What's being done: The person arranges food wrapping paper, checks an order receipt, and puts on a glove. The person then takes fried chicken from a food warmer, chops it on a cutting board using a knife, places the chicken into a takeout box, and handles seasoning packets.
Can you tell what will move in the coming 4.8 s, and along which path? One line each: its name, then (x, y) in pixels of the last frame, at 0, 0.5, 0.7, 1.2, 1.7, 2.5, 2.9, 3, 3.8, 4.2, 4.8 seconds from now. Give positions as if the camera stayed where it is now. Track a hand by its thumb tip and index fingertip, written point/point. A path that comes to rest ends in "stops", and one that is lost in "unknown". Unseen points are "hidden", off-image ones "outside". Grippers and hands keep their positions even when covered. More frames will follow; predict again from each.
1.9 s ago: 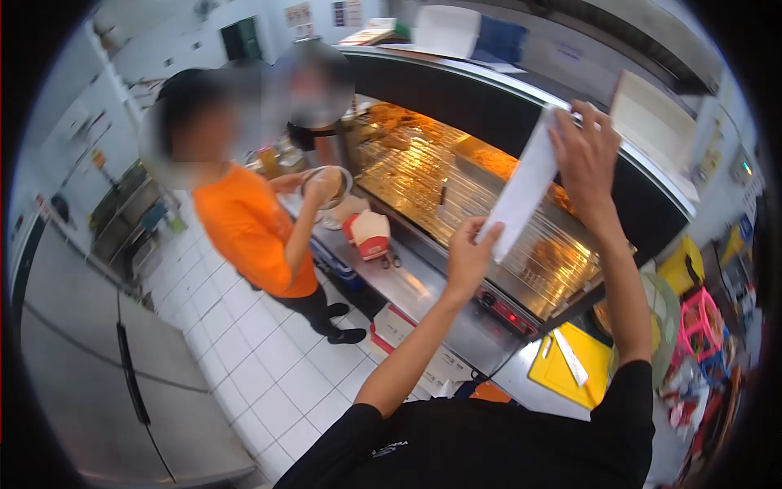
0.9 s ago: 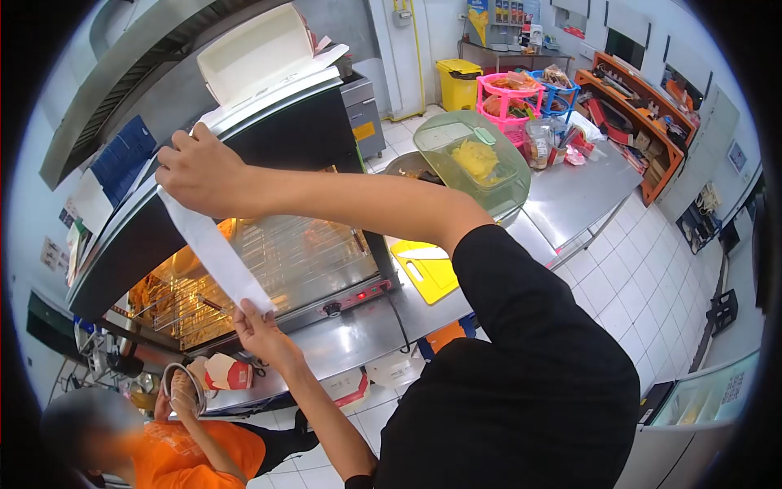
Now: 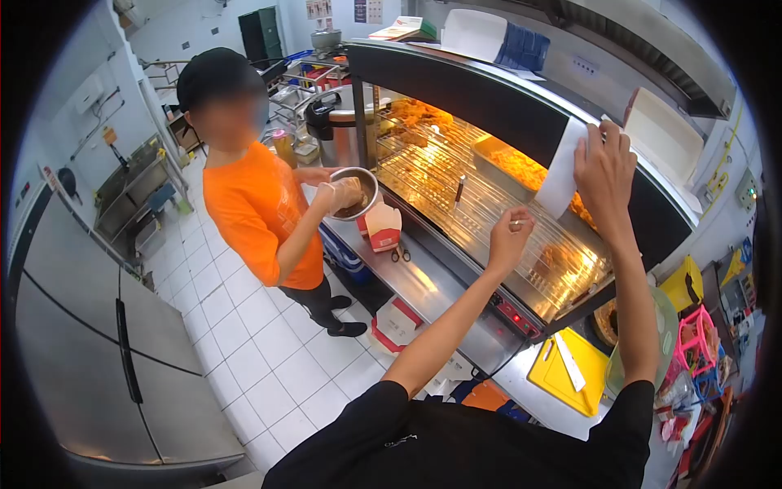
left hand: (532, 221)/(525, 211) (478, 327)/(477, 326) (412, 395)/(405, 401) (320, 473)/(319, 471) (276, 473)/(280, 474) (193, 401)/(193, 403) (190, 352)/(193, 352) (187, 318)/(191, 321) (198, 314)/(202, 317) (206, 316)/(208, 314) (200, 335)/(204, 334)
right hand: (585, 140)/(593, 128) (565, 183)/(575, 174) (478, 300)/(483, 309) (438, 454)/(441, 453) (412, 409)/(412, 406) (285, 365)/(288, 368) (211, 293)/(213, 294) (245, 340)/(248, 340) (224, 291)/(226, 295) (210, 334)/(222, 337) (204, 351)/(212, 359)

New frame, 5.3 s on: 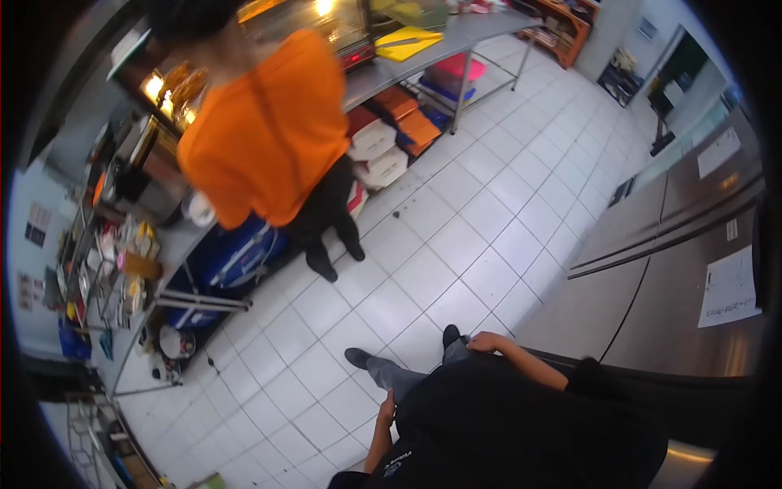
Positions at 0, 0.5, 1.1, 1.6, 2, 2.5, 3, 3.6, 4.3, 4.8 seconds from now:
brown cardboard takeout box: hidden hidden hidden (425, 112) (419, 116) (428, 113) (513, 69) (473, 13) stops
left hand: (391, 387)/(397, 395) (462, 306)/(456, 312) (467, 118)/(464, 120) (431, 99)/(430, 97) (423, 107)/(422, 102) (422, 106)/(421, 100) (459, 118)/(455, 121) (438, 104)/(439, 108) (506, 165)/(504, 170) (491, 269)/(489, 272)
right hand: (468, 349)/(472, 351) (508, 265)/(505, 271) (539, 168)/(536, 172) (437, 109)/(435, 111) (425, 107)/(422, 108) (436, 107)/(434, 108) (505, 51)/(506, 50) (470, 6)/(470, 3) (461, 91)/(456, 92) (470, 161)/(470, 157)

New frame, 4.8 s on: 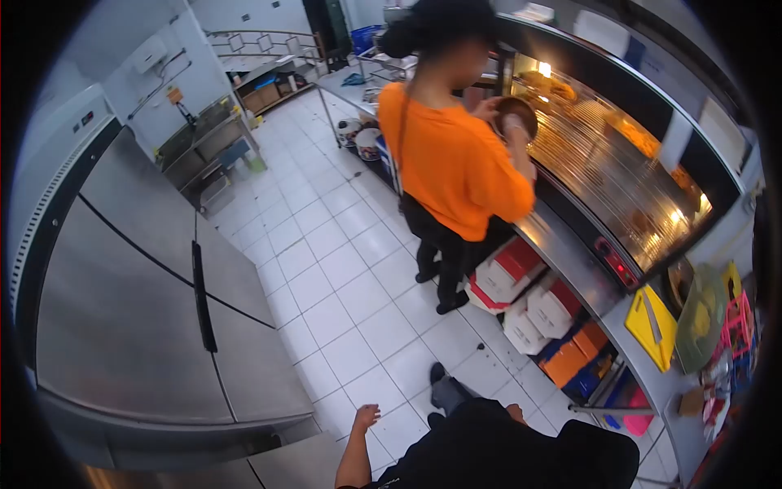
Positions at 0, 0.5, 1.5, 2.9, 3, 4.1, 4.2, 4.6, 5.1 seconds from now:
clear plastic glove: hidden hidden hidden hidden hidden (371, 53) (363, 58) (316, 99) (286, 183)
left hand: (377, 405)/(378, 405) (324, 369)/(323, 370) (305, 180)/(309, 183) (333, 121)/(334, 125) (332, 120)/(332, 124) (368, 55)/(382, 54) (361, 60)/(373, 62) (329, 93)/(333, 94) (312, 174)/(317, 174)
right hand: (504, 409)/(511, 410) (384, 278)/(387, 275) (393, 43)/(395, 47) (441, 98)/(444, 101) (443, 94)/(445, 97) (374, 46)/(375, 48) (369, 48)/(369, 50) (302, 99)/(306, 103) (273, 174)/(282, 179)

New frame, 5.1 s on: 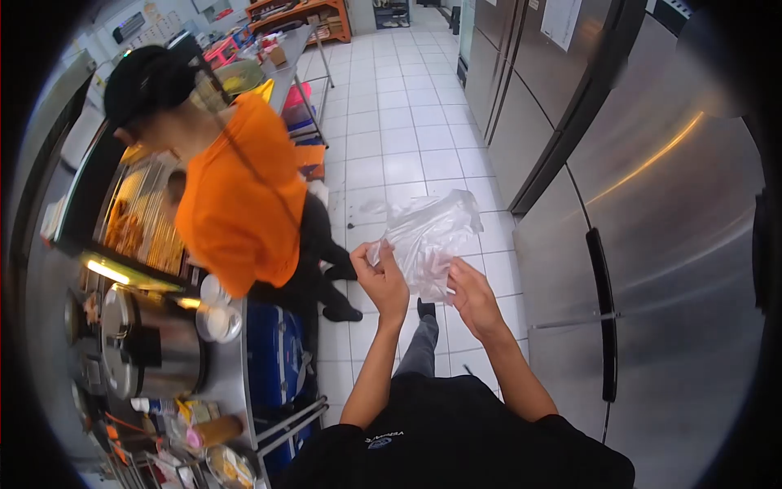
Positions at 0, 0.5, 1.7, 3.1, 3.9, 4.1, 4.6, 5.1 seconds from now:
clear plastic glove: (428, 238) (444, 103) (312, 49) (246, 70) hidden hidden hidden hidden
left hand: (383, 243)/(376, 240) (434, 108)/(440, 109) (311, 55)/(310, 61) (230, 75)/(219, 78) (162, 131)/(157, 146) (151, 162)/(146, 171) (119, 232)/(115, 242) (111, 227)/(103, 242)
right hand: (447, 269)/(434, 263) (456, 102)/(455, 111) (305, 52)/(307, 54) (274, 62)/(273, 63) (260, 111)/(262, 113) (254, 117)/(256, 119) (250, 122)/(252, 124) (248, 123)/(250, 124)

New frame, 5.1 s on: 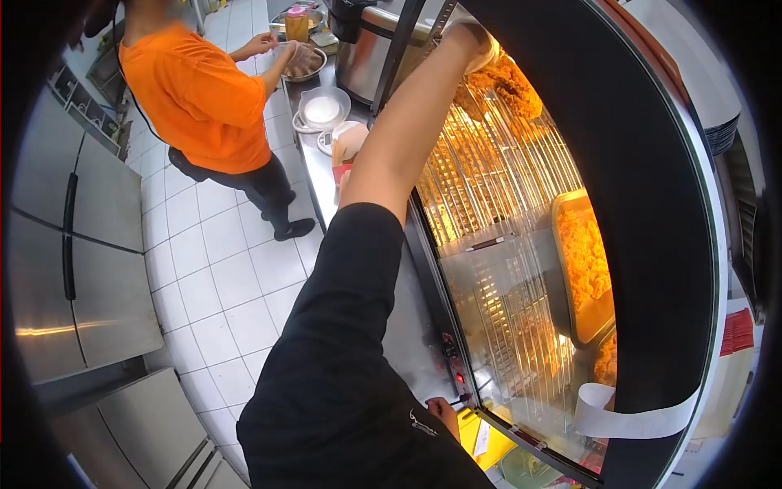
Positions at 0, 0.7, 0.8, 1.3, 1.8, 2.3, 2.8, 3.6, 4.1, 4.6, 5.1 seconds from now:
yellow-handled knife: (481, 439) (481, 439) (481, 439) (481, 439) (484, 440) (476, 478) outside (491, 477) (482, 473) stops
fried chicken pieces: hidden (489, 62) (484, 61) (412, 218) (468, 430) (503, 436) (505, 430) (502, 429) (508, 433) (499, 424) (503, 423)
left hand: (491, 49)/(484, 29) (494, 57)/(491, 42) (489, 59)/(487, 44) (428, 241)/(435, 214) (460, 448)/(478, 435) (501, 445)/(509, 436) (503, 439)/(513, 427) (489, 458)/(484, 452) (504, 454)/(513, 453) (491, 450)/(501, 449) (488, 442)/(502, 438)
right hand: (430, 403)/(429, 403) (430, 402)/(430, 401) (431, 401)/(430, 401) (433, 404)/(433, 402) (471, 462)/(475, 459) outside outside outside outside outside outside

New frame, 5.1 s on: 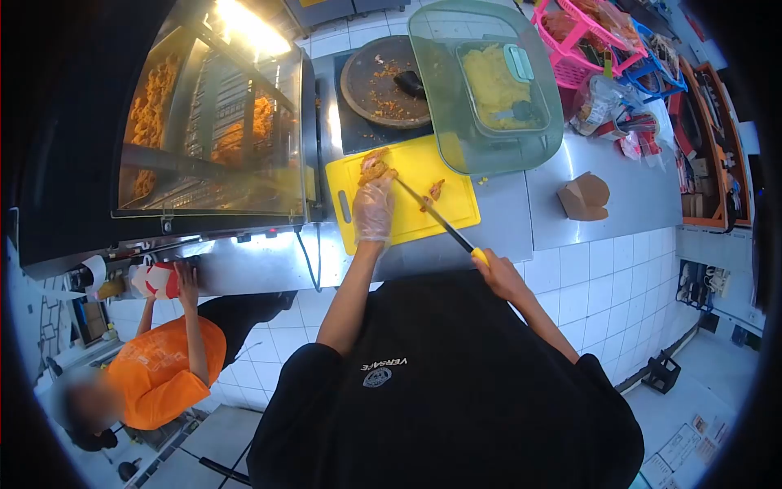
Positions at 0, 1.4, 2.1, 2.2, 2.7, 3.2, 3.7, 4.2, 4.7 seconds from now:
yellow-handled knife: (442, 221) (436, 222) (437, 232) (436, 232) (443, 217) (430, 226) (406, 228) (409, 221) (405, 216)
fried chicken pieces: (376, 169) (392, 186) (394, 188) (394, 187) (397, 182) (392, 188) (392, 197) (396, 194) (403, 189)
left hand: (390, 199)/(385, 180) (397, 203)/(395, 188) (393, 206)/(402, 186) (393, 203)/(401, 182) (373, 178)/(370, 169) (376, 207)/(371, 197) (369, 198)/(376, 184) (374, 197)/(377, 179) (358, 162)/(358, 154)
right hand: (477, 260)/(483, 259) (473, 259)/(482, 258) (465, 259)/(476, 256) (466, 258)/(476, 255) (472, 252)/(480, 252) (465, 261)/(473, 261) (445, 254)/(458, 255) (451, 254)/(463, 253) (454, 260)/(463, 261)

